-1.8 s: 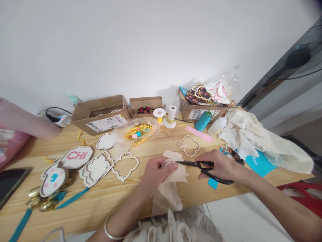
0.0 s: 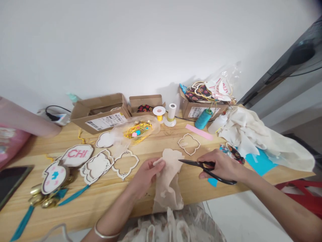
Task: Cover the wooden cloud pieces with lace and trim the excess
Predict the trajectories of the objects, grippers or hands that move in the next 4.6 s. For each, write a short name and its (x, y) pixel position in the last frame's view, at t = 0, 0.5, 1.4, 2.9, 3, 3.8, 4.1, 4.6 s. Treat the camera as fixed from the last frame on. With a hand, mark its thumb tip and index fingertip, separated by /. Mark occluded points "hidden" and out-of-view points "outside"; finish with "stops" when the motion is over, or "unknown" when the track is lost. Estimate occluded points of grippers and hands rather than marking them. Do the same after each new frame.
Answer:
black scissors: (205, 168) (203, 170) (201, 163) (195, 169) (195, 169) (198, 169) (192, 170) (195, 168)
right hand: (198, 177)/(210, 172) (199, 185)/(193, 168) (194, 169)/(194, 163) (187, 177)/(196, 174) (188, 176)/(198, 173) (193, 185)/(193, 172) (187, 185)/(187, 171) (190, 177)/(194, 171)

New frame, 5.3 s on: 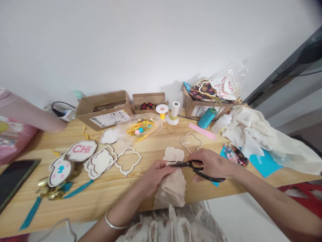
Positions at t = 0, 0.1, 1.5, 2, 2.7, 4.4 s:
black scissors: (194, 167) (193, 167) (206, 161) (188, 156) (193, 139) (202, 150)
sheer cream lace strip: (172, 186) (172, 186) (172, 186) (163, 191) (161, 193) (168, 196)
left hand: (178, 168)/(181, 171) (179, 168)/(182, 169) (181, 173)/(183, 175) (166, 172)/(169, 178) (164, 174)/(165, 183) (168, 180)/(171, 186)
right hand: (191, 183)/(189, 169) (189, 182)/(187, 169) (202, 167)/(203, 163) (190, 158)/(183, 156) (194, 141)/(188, 138) (207, 154)/(200, 148)

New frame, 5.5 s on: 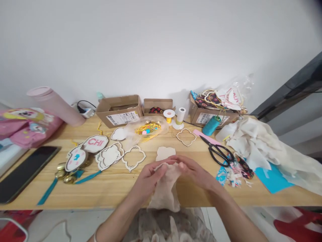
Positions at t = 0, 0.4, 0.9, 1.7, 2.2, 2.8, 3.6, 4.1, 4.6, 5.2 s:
sheer cream lace strip: (166, 187) (169, 189) (167, 179) (165, 177) (165, 182) (164, 185) (165, 181) (165, 182) (167, 181) (165, 183)
left hand: (167, 165)/(174, 161) (165, 168)/(168, 158) (167, 148)/(166, 152) (164, 149)/(160, 157) (167, 153)/(160, 159) (168, 154)/(163, 160) (165, 151)/(166, 156) (164, 151)/(166, 157) (155, 140)/(156, 145) (162, 149)/(165, 149)
right hand: (178, 165)/(170, 161) (169, 164)/(168, 152) (165, 147)/(164, 144) (165, 142)/(167, 147) (162, 148)/(163, 150) (161, 152)/(162, 153) (207, 148)/(210, 151) (162, 146)/(169, 154) (171, 144)/(180, 153) (173, 143)/(170, 141)

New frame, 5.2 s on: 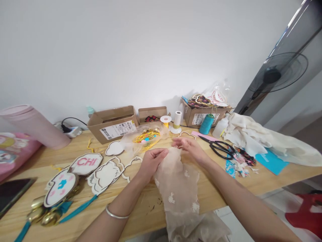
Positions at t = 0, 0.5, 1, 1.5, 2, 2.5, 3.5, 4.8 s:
sheer cream lace strip: (178, 188) (178, 190) (177, 190) (182, 186) (190, 182) (191, 181) (192, 184) (193, 186)
left hand: (168, 151)/(170, 152) (171, 153)/(168, 162) (171, 151)/(170, 160) (164, 147)/(167, 152) (166, 155)/(164, 147) (165, 161)/(166, 150) (164, 160)/(160, 165) (170, 164)/(166, 162)
right hand: (179, 141)/(174, 142) (184, 137)/(184, 143) unknown

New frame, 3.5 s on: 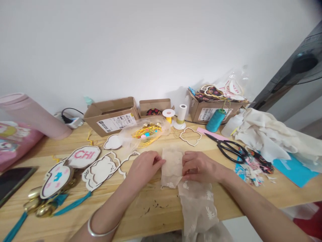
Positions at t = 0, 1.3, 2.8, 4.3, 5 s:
sheer cream lace strip: (193, 189) (194, 191) (195, 190) (178, 222) (172, 204)
solid wooden cloud piece: (172, 163) (172, 163) (178, 166) (173, 168) (171, 156)
left hand: (163, 159)/(158, 164) (169, 164)/(165, 161) (178, 165)/(173, 158) (182, 187)/(181, 190) (168, 168)/(166, 171)
right hand: (183, 180)/(184, 179) (184, 180)/(182, 170) (183, 166)/(180, 155) (181, 173)/(174, 164) (180, 165)/(173, 155)

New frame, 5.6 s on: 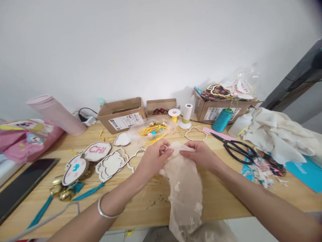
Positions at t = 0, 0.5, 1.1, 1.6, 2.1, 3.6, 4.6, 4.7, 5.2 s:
sheer cream lace strip: (185, 186) (190, 183) (192, 185) (194, 186) (195, 189) (196, 189) (199, 191) stops
left hand: (173, 150)/(170, 148) (170, 151)/(173, 147) (179, 162)/(178, 151) (186, 170)/(181, 154) (193, 180)/(187, 155) (196, 177)/(185, 152) (200, 179)/(186, 150) (200, 179)/(186, 154) (192, 180)/(178, 155)
right hand: (179, 152)/(182, 155) (187, 146)/(187, 147) (188, 148)/(187, 148) (188, 147)/(186, 147) (188, 147)/(186, 145) (189, 146)/(187, 144) (182, 151)/(176, 146) (183, 151)/(177, 145) (183, 154)/(176, 149)

